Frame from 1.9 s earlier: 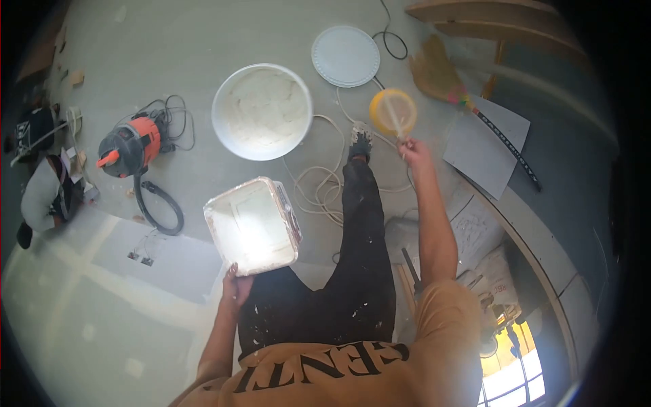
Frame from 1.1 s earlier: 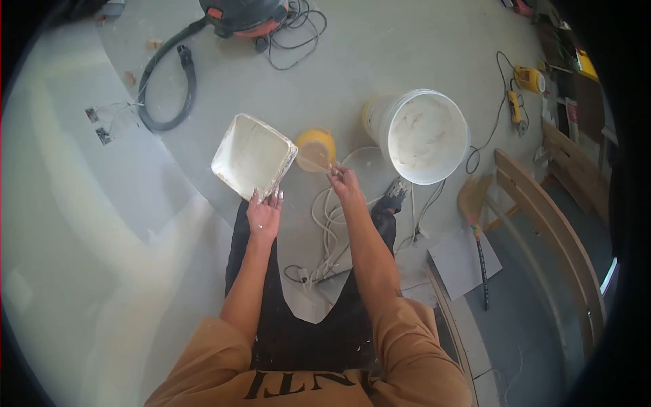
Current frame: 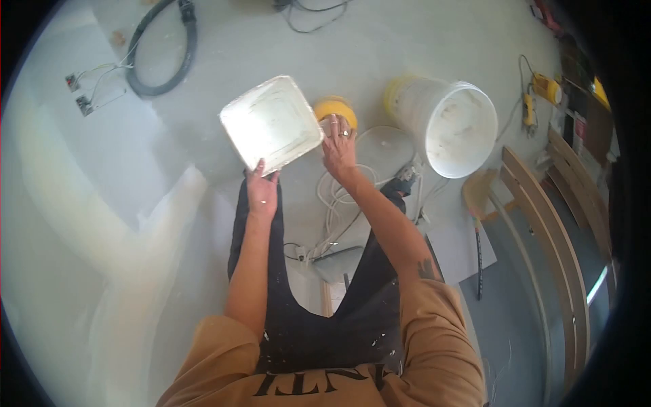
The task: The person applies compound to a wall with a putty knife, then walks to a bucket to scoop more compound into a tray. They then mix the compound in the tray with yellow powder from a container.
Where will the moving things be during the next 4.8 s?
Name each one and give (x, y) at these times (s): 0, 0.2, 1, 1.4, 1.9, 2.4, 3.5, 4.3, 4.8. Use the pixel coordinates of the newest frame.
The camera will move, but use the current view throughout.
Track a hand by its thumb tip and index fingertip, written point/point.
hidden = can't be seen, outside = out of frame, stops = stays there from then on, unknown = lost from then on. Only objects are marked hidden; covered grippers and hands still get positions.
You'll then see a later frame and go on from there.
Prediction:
white square plastic tub: (272, 124) (266, 121) (261, 96) (289, 87) (286, 91) (304, 81) (322, 62) (320, 61) (316, 70)
translucent round jar lid: (332, 127) (361, 153) (379, 152) (386, 151) stops
narrow putty knife: hidden hidden (337, 128) (325, 123) (332, 123) (340, 124) (341, 108) hidden hidden
left hand: (260, 164)/(256, 155) (255, 161)/(259, 152) (265, 117)/(279, 117) (281, 110)/(284, 114) (280, 115)/(284, 116) (297, 105)/(289, 110) (308, 81)/(296, 82) (306, 80)/(293, 82) (306, 90)/(290, 95)
right hand: (327, 148)/(318, 122) (348, 168)/(378, 133) (339, 139)/(340, 130) (323, 128)/(324, 117) (333, 135)/(329, 124) (348, 135)/(347, 127) (335, 119)/(339, 112) (334, 109)/(334, 104) (336, 121)/(335, 119)

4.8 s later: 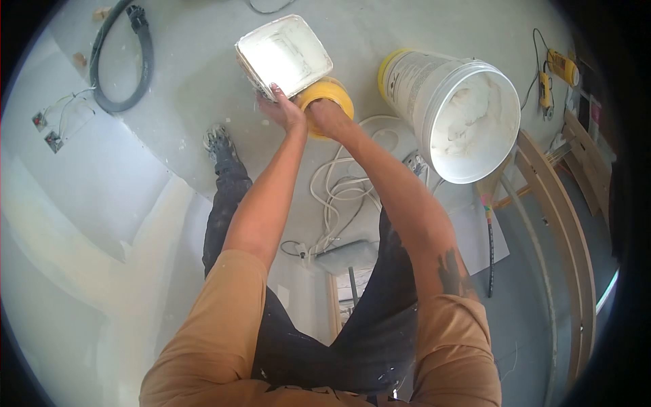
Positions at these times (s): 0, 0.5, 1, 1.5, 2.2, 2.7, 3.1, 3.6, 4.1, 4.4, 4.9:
white square plastic tub: (284, 57) (282, 59) (247, 64) (232, 93) (280, 66) (347, 67) (355, 68) (316, 69) (344, 47) (339, 33) (262, 58)
yellow plastic jar with handle: (327, 105) (327, 105) (327, 105) (327, 105) (327, 105) (365, 119) (363, 124) (356, 117) (362, 106) (361, 89) (361, 89)
narrow putty knife: hidden hidden (330, 122) (321, 110) hidden hidden hidden (354, 146) (365, 135) (375, 134) (374, 142)
left hand: (271, 85)/(258, 91) (272, 86)/(257, 93) (230, 98)/(227, 96) (248, 137)/(225, 133) (276, 92)/(268, 106) (347, 101)/(313, 97) (357, 106)/(320, 100) (302, 103)/(291, 102) (328, 73)/(303, 75) (325, 63)/(304, 69) (254, 90)/(253, 87)
right hand: (315, 117)/(315, 113) (317, 118)/(314, 111) (348, 132)/(342, 119) (329, 126)/(325, 118) (321, 121)/(323, 112) (351, 135)/(352, 119) (353, 139)/(352, 130) (351, 149)/(357, 132) (363, 163)/(371, 145) (375, 162)/(383, 143) (380, 175)/(389, 150)

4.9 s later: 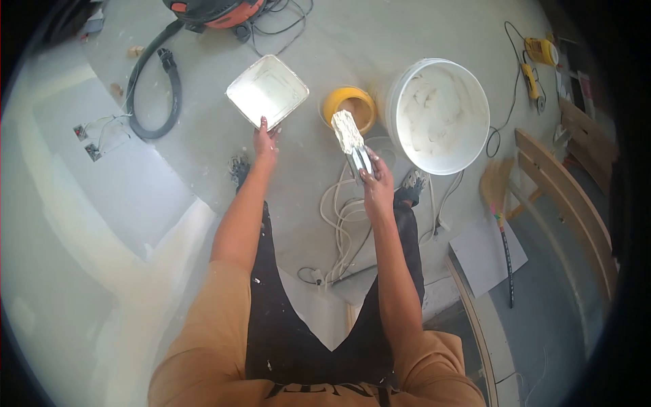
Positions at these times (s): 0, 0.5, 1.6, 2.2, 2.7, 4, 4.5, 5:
yellow plastic jar with handle: (348, 110) (348, 110) (348, 111) (346, 110) (335, 105) (144, 97) (154, 96) (168, 89)
narrow putty knife: (352, 144) (326, 203) (329, 52) (352, 49) (340, 63) (204, 150) hidden hidden
left hand: (260, 117)/(261, 118) (285, 273)/(279, 255) (318, 102)/(344, 108) (321, 101)/(345, 95) (307, 97)/(331, 91) (142, 102)/(129, 71) (122, 111)/(134, 75) (128, 100)/(143, 70)
right hand: (361, 171)/(366, 150) (334, 234)/(339, 207) (345, 74)/(346, 64) (364, 75)/(370, 66) (351, 80)/(357, 73) (244, 154)/(222, 143) (185, 98)/(184, 89) (170, 97)/(166, 68)

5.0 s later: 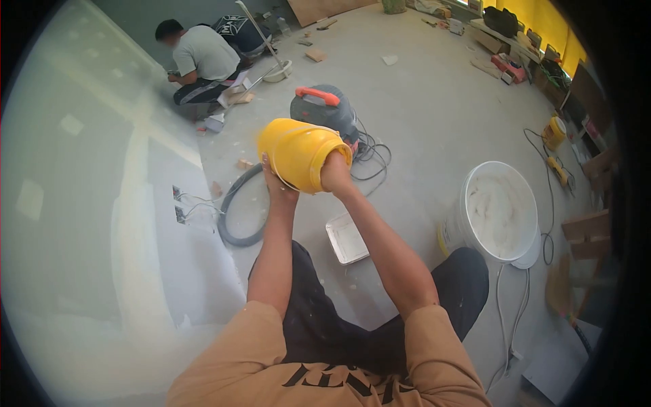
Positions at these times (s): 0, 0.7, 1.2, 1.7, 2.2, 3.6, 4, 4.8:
yellow plastic jar with handle: (303, 156) (297, 148) (294, 146) (266, 145) (264, 150) (277, 149) (293, 147) (307, 142)
narrow putty knife: hidden (335, 170) (343, 168) (349, 163) (355, 234) (381, 187) (324, 142) hidden
left hand: (265, 154)/(282, 143) (260, 152)/(267, 141) (255, 152)/(266, 139) (231, 161)/(241, 143) (228, 167)/(240, 150) (247, 155)/(258, 138) (260, 150)/(280, 133) (272, 147)/(290, 133)
right hand: (303, 160)/(309, 138) (324, 158)/(317, 149) (346, 166)/(339, 157) (369, 170)/(362, 160) (366, 239)/(356, 233) (399, 193)/(393, 186) (356, 162)/(341, 142) (329, 147)/(327, 145)

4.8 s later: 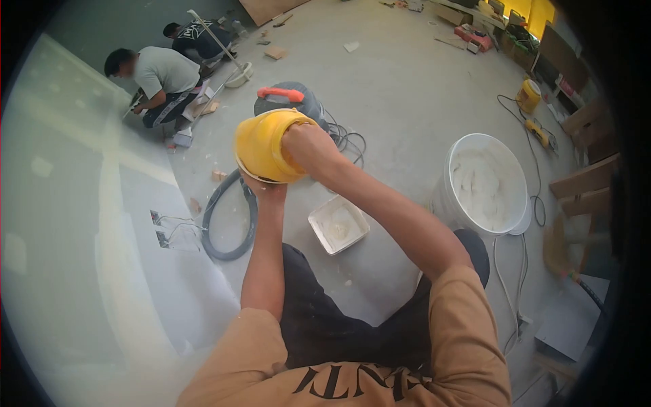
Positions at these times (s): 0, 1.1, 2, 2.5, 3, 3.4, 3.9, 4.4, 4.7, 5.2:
yellow plastic jar with handle: (275, 146) (271, 148) (262, 148) (244, 147) (217, 160) (225, 159) (230, 155) (246, 149) (255, 145) (258, 141)
narrow putty knife: hidden hidden (316, 161) (304, 151) (317, 168) (331, 220) (330, 218) (339, 221) (340, 242) (351, 247)
left hand: (240, 157)/(256, 139) (234, 162)/(248, 146) (224, 163)/(234, 146) (210, 170)/(220, 148) (192, 189)/(200, 168) (194, 186)/(203, 165) (197, 181)/(206, 158) (212, 171)/(223, 150) (218, 168)/(232, 146) (223, 164)/(235, 144)
right hand: (298, 148)/(296, 145) (278, 145)/(275, 134) (311, 153)/(304, 142) (326, 159)/(316, 146) (347, 183)/(333, 173) (348, 225)/(338, 218) (351, 225)/(339, 217) (359, 230)/(349, 222) (358, 256)/(347, 246) (378, 258)/(364, 252)

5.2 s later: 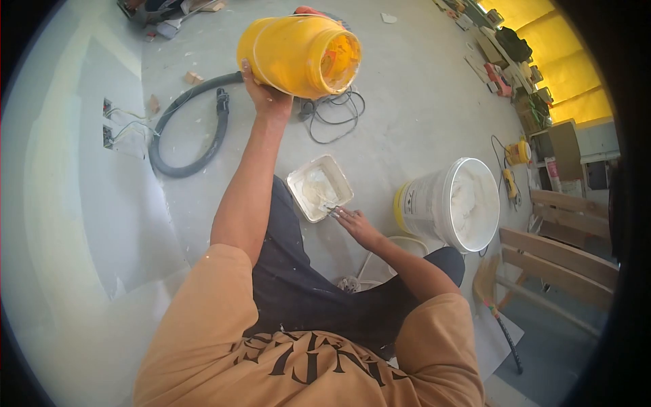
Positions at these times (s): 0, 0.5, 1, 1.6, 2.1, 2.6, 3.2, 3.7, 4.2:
white square plastic tub: (319, 188) (320, 188) (320, 188) (326, 190) (332, 187) stops
yellow plastic jar with handle: (298, 56) (294, 61) (322, 63) (313, 64) (318, 66) (317, 66) (316, 67) (305, 67) (318, 75)
narrow putty knife: (325, 206) (332, 192) (330, 198) (339, 210) (345, 211) (410, 163) (361, 65) hidden hidden
left hand: (241, 61)/(266, 46) (237, 65)/(262, 48) (273, 59)/(296, 49) (268, 58)/(288, 48) (298, 61)/(303, 49) (293, 64)/(301, 47) (279, 54)/(301, 44) (276, 64)/(298, 56) (287, 64)/(307, 57)
right hand: (348, 226)/(338, 215) (358, 197)/(340, 192) (354, 214)/(340, 204) (352, 236)/(348, 218) (359, 246)/(358, 227) (427, 187)/(425, 169) (372, 89)/(364, 74) (334, 85)/(331, 72) (321, 85)/(325, 72)

